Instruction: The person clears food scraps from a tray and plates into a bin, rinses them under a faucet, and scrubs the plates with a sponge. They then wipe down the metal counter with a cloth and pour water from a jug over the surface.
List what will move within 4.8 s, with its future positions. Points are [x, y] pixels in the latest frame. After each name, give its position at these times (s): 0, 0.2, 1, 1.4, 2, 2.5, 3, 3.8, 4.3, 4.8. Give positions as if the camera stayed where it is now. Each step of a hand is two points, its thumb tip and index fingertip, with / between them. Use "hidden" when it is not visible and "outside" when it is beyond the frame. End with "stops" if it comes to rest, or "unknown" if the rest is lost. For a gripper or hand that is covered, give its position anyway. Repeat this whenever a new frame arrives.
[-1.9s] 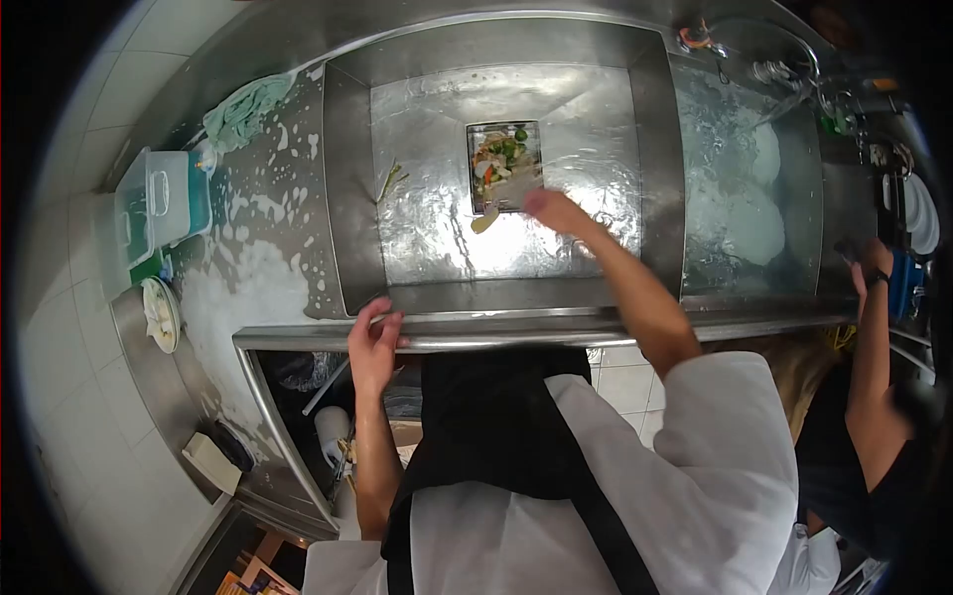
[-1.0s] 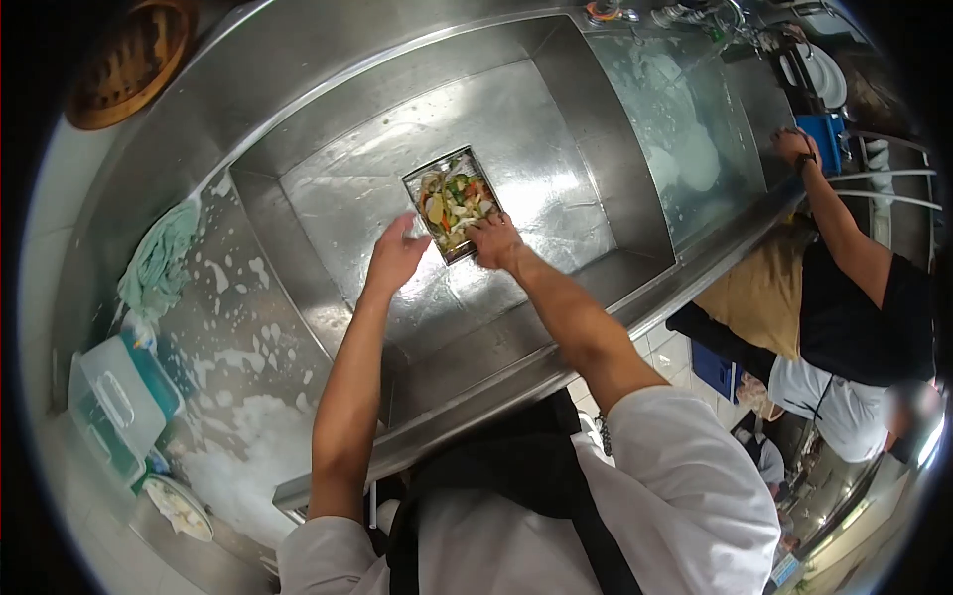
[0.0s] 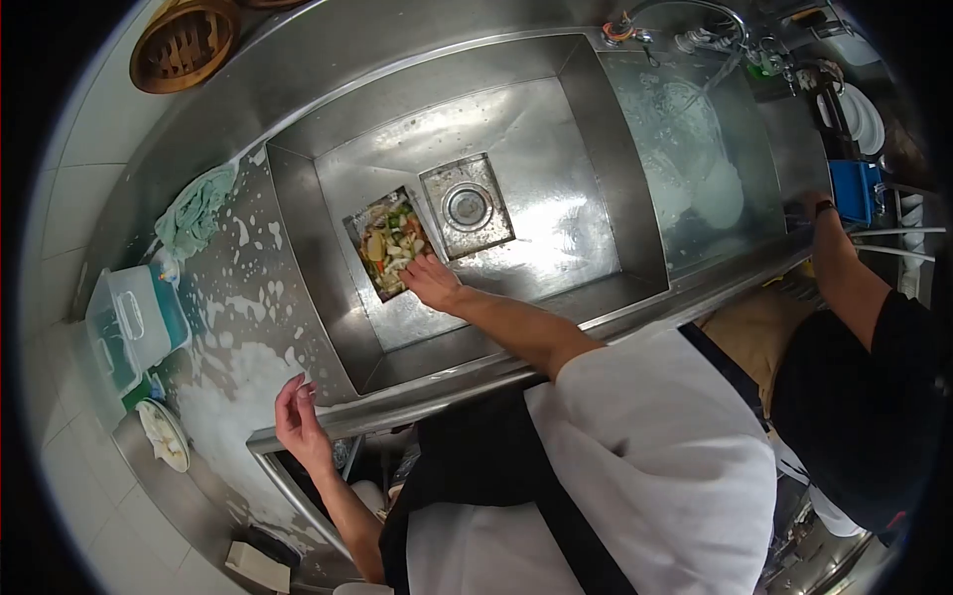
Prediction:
square metal strainer tray: [392, 244] [373, 227] stops
pale yellow food slice: [375, 245] [356, 234] [355, 234] [355, 234] [355, 234] [355, 234] [355, 234] hidden hidden hidden
left hand: [300, 392]/[298, 381] [311, 405]/[304, 396] [434, 280]/[432, 269] [476, 267]/[463, 280] [482, 233]/[475, 227] [464, 211]/[463, 203] [470, 212]/[466, 201] [495, 224]/[495, 198] [488, 214]/[487, 214] [517, 195]/[531, 204]
right hand: [413, 283]/[407, 274] [419, 244]/[407, 236] [731, 165]/[728, 165] [741, 145]/[731, 143] [704, 161]/[691, 161] [714, 152]/[697, 152] [718, 160]/[698, 157] [685, 183]/[676, 179] [709, 178]/[694, 171] [636, 164]/[623, 164]

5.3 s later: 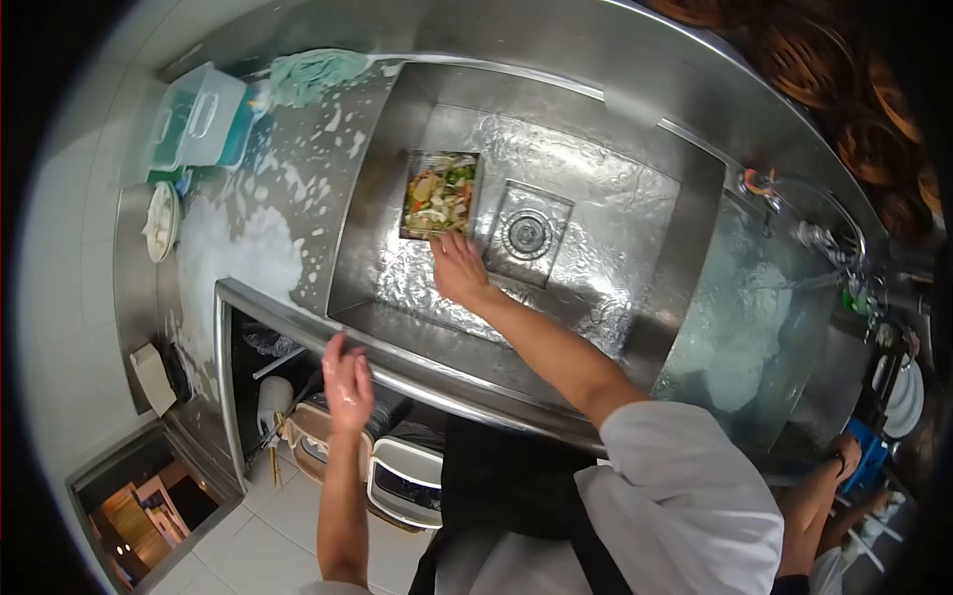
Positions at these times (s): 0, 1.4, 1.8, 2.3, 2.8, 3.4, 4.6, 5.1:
square metal strainer tray: [439, 196] [296, 434] hidden hidden hidden hidden [339, 481] [502, 250]
pale yellow food slice: [424, 187] [303, 426] hidden hidden hidden hidden hidden hidden
left hand: [361, 357]/[357, 343] [217, 465]/[207, 463] [220, 452]/[220, 455] [222, 455]/[219, 454] [222, 458]/[221, 460] [222, 459]/[221, 461] [311, 462]/[310, 452] [303, 424]/[303, 415]
right hand: [447, 262]/[440, 241] [308, 455]/[300, 454] [262, 387]/[263, 383] [264, 379]/[266, 374] [256, 382]/[258, 377] [238, 380]/[241, 380] [321, 526]/[326, 507] [487, 292]/[490, 277]

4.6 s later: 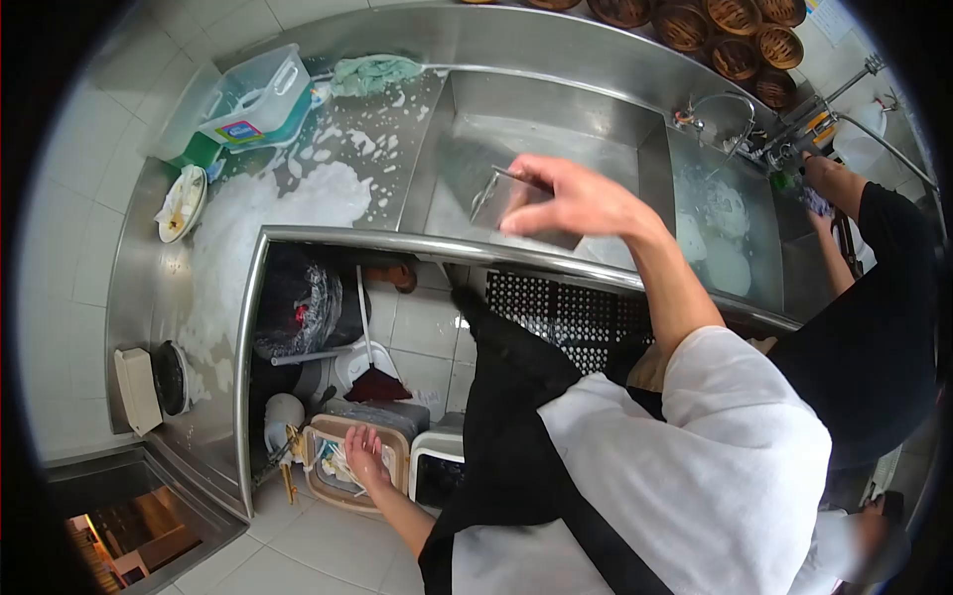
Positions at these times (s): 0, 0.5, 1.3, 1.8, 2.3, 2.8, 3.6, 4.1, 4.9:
square metal strainer tray: [514, 201] [535, 188] [545, 194] stops
crumpled white napkin: [179, 199] [179, 199] [179, 199] [177, 197] [173, 202] [172, 205] [140, 410] [203, 481] hidden
metal spoon: hidden hidden hidden [223, 192] [223, 192] [223, 192] [214, 174] [215, 165] [229, 175]
left hand: [356, 429]/[352, 423] [353, 366]/[352, 361] [186, 220]/[180, 228] [182, 199]/[180, 196] [182, 182]/[181, 181] [174, 201]/[168, 201] [131, 409]/[130, 404] [194, 493]/[204, 489] [151, 244]/[157, 255]
right hand: [512, 220]/[517, 198] [529, 217]/[528, 207] [557, 225]/[558, 226] [442, 199]/[450, 197] [415, 201]/[418, 202] [441, 230]/[448, 232] [189, 188]/[189, 186] [200, 179]/[200, 176] [190, 185]/[198, 188]

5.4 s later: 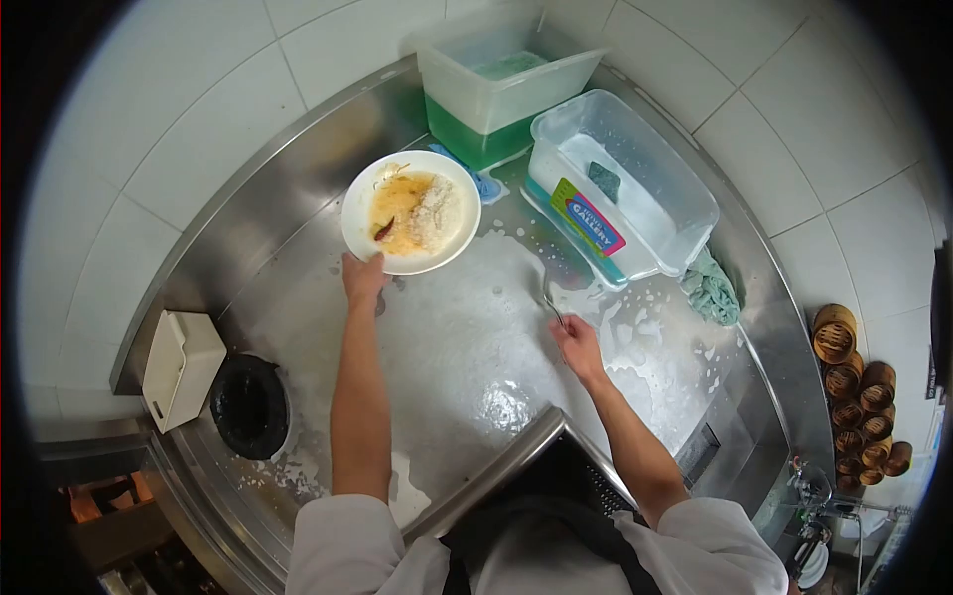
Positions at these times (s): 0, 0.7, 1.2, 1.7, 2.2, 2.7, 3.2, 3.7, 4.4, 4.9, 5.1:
white plate with rice leftovers: [411, 211] [415, 269] [413, 265] [462, 278] [689, 410] [720, 445] [716, 435] [712, 438] [710, 443] [722, 462] [670, 488]
white plate with red sauce: [411, 220] [415, 274] stops
metal spoon: [551, 302] [496, 263] [491, 268] [555, 293] [703, 486] [712, 510] [690, 441] [680, 446] [680, 449] [739, 499] [736, 460]
left hand: [379, 248]/[362, 249] [411, 326]/[415, 334] [406, 313]/[400, 299] [435, 350]/[424, 311] [674, 443]/[678, 414] [716, 469]/[716, 451] [713, 455]/[715, 437] [709, 454]/[711, 439] [707, 461]/[709, 444] [712, 503]/[707, 480] [653, 548]/[645, 523]
right hand: [554, 319]/[555, 328] [470, 300]/[479, 299] [466, 296]/[477, 295] [568, 319]/[558, 327] [731, 490]/[721, 493] [732, 529]/[732, 524] [726, 470]/[722, 467] [716, 473]/[714, 466] [716, 477]/[712, 473] [751, 501]/[747, 507] [742, 470]/[740, 475]

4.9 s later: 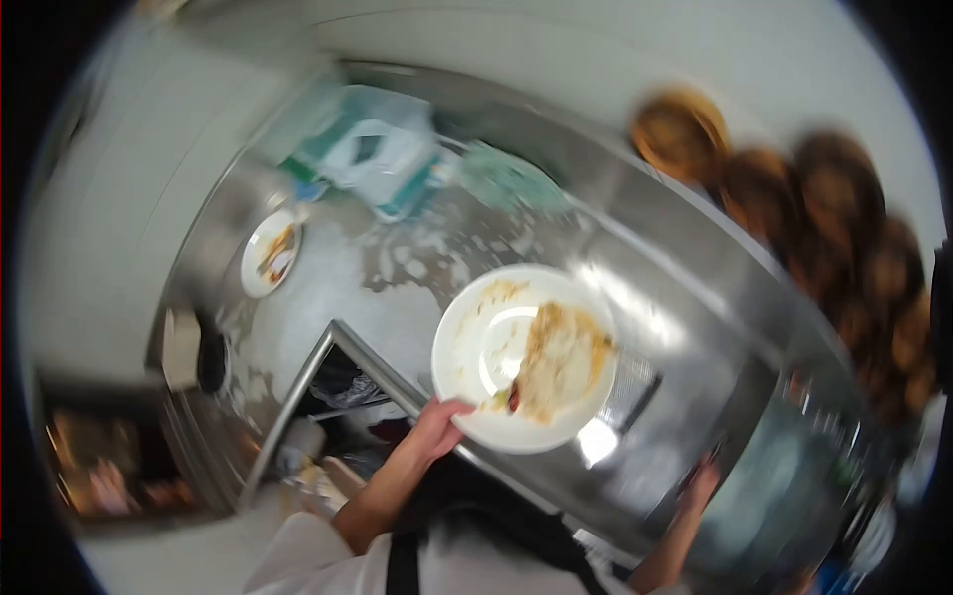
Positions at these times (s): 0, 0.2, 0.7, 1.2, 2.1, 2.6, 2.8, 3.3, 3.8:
white plate with rice leftovers: [524, 358] [383, 369] [168, 383] [171, 367] [163, 368] stops
metal spoon: [712, 455] [669, 400] [329, 284] [175, 362] [191, 357] [175, 375] [199, 364] [172, 381] [196, 360]
left hand: [470, 404]/[477, 375] [352, 429]/[352, 399] [174, 406]/[169, 393] [165, 381]/[162, 385] [155, 386]/[158, 387] [154, 393]/[160, 392] [151, 387]/[156, 387] stops
right hand: [706, 452]/[700, 461] [657, 398]/[654, 405] [332, 293]/[335, 293] [186, 359]/[188, 363] [196, 361]/[201, 363] [184, 363]/[187, 369] [201, 362]/[208, 363] [179, 375]/[184, 381] [199, 372]/[207, 375]

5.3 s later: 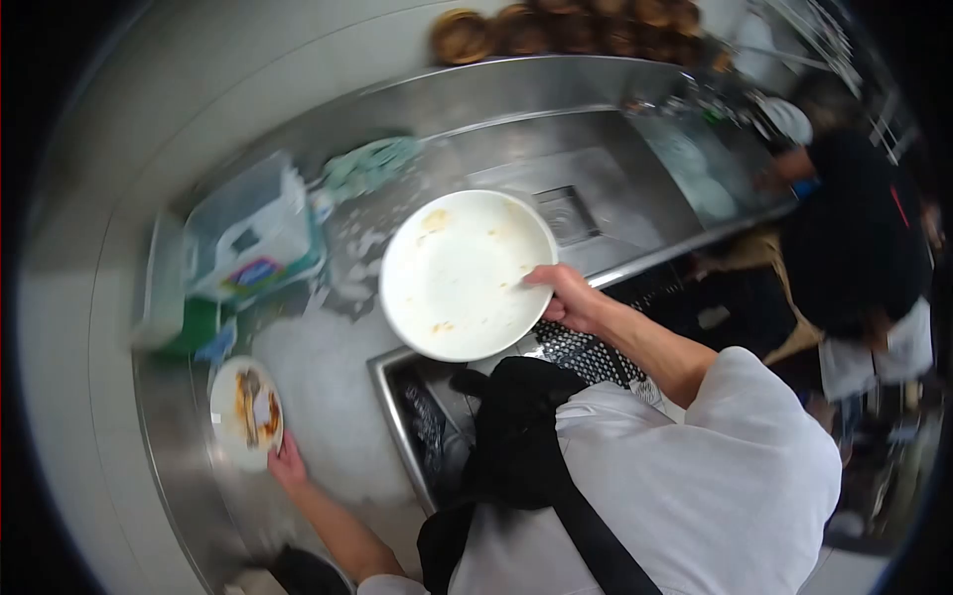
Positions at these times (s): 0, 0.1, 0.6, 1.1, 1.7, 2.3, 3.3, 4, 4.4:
white plate with rice leftovers: [468, 275] [561, 234] [621, 199] [606, 177] stops
white plate with red sauce: [246, 414] [251, 404] [353, 287] [545, 192] [523, 206] stops
metal spoon: hidden hidden hidden [636, 208] [693, 65] [622, 161] [611, 160] [630, 153] [625, 150]
metal fork and spoon pair: [249, 409] [254, 399] [366, 275] [557, 186] [531, 196] [537, 192] [505, 210] [616, 155] [615, 146]
curved chrome faucet spout: hidden [679, 76] [679, 76] [679, 76] [670, 83] [654, 84] stops
left hand: [271, 440]/[272, 426] [278, 422]/[278, 410] [379, 338]/[368, 327] [561, 215]/[549, 211] [537, 227]/[529, 226] [534, 200]/[523, 197] [509, 218]/[504, 220] [616, 159]/[614, 162] [616, 149]/[618, 155]
right hand: [532, 275]/[527, 279] [610, 250]/[605, 253] [634, 203]/[634, 199] [629, 203]/[620, 210] [692, 76]/[693, 75] [628, 164]/[630, 173] [604, 160]/[607, 163] [621, 144]/[621, 148] [617, 138]/[612, 143]

